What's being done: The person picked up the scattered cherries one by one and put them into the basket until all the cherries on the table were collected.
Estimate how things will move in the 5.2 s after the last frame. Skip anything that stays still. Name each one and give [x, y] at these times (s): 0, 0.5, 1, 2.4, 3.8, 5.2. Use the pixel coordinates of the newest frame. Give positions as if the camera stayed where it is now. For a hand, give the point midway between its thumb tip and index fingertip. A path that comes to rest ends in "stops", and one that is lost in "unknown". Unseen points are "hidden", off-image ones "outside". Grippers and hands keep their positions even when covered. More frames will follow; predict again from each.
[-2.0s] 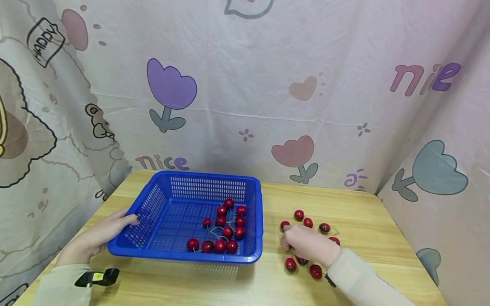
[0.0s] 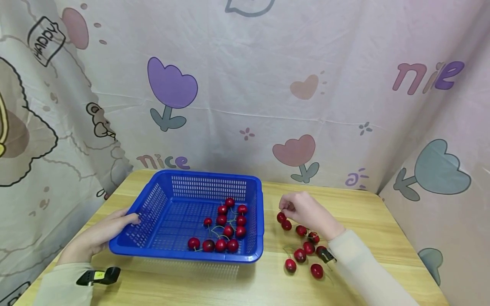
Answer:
red cherry: [281, 218] [271, 203] [258, 196] [234, 209] [235, 214] [235, 214]
right hand: [278, 213] [268, 197] [255, 191] [228, 204] [261, 199] [290, 227]

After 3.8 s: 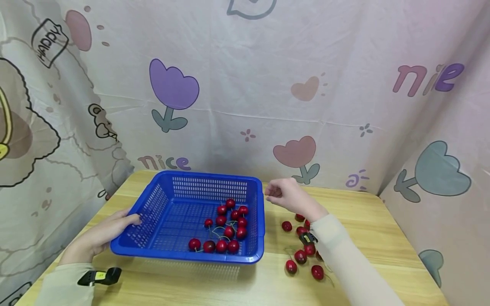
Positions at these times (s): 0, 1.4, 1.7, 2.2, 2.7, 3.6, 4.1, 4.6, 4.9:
red cherry: [286, 226] [286, 226] [286, 226] [286, 226] [284, 226] [283, 222] [282, 213] [277, 202] [270, 198]
right hand: [262, 200] [291, 228] [291, 230] [291, 230] [289, 229] [288, 224] [286, 215] [282, 203] [273, 199]

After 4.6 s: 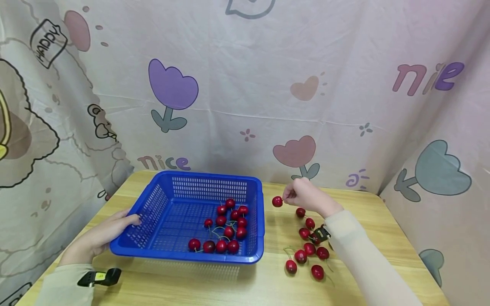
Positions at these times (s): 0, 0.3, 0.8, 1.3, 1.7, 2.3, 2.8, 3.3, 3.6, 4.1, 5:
red cherry: [277, 201] [269, 198] [251, 195] [229, 202] [218, 210] [209, 219] [203, 228] [206, 231] [198, 233] stops
right hand: [281, 203] [273, 199] [254, 196] [232, 202] [219, 209] [211, 216] [199, 223] [196, 226] [197, 221] [218, 209] [263, 225]

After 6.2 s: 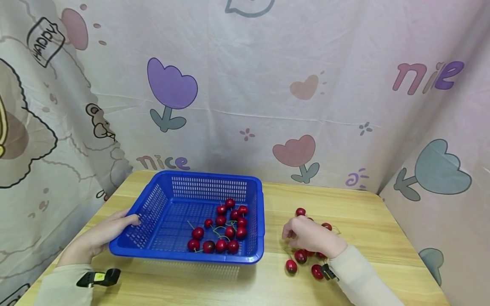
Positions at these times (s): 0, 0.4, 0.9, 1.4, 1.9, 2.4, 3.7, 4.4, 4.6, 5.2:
pair of red cherries: [296, 261] [296, 261] [296, 261] [296, 261] [297, 260] [296, 260] [299, 259] [300, 260] [298, 260] [283, 257]

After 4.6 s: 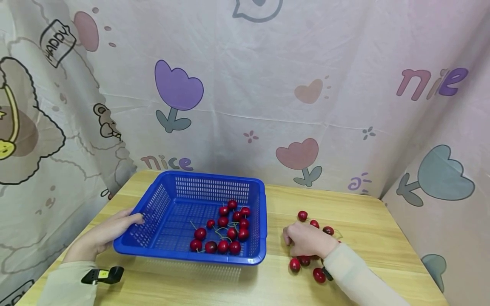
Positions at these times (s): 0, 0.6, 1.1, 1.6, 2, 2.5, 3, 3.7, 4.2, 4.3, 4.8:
pair of red cherries: [299, 263] [285, 259] [280, 246] [281, 228] [278, 216] [263, 206] [239, 202] [213, 211] [207, 217] stops
right hand: [289, 253] [290, 250] [286, 242] [290, 226] [286, 214] [267, 202] [243, 197] [212, 205] [201, 211] [200, 212] [206, 211]

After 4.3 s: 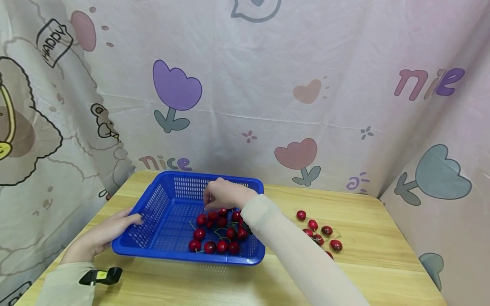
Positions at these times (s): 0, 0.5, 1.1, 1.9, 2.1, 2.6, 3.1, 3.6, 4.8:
right hand: [199, 212] [205, 211] [224, 207] [246, 205] [256, 206] [279, 215] [303, 225] [316, 235] [316, 239]

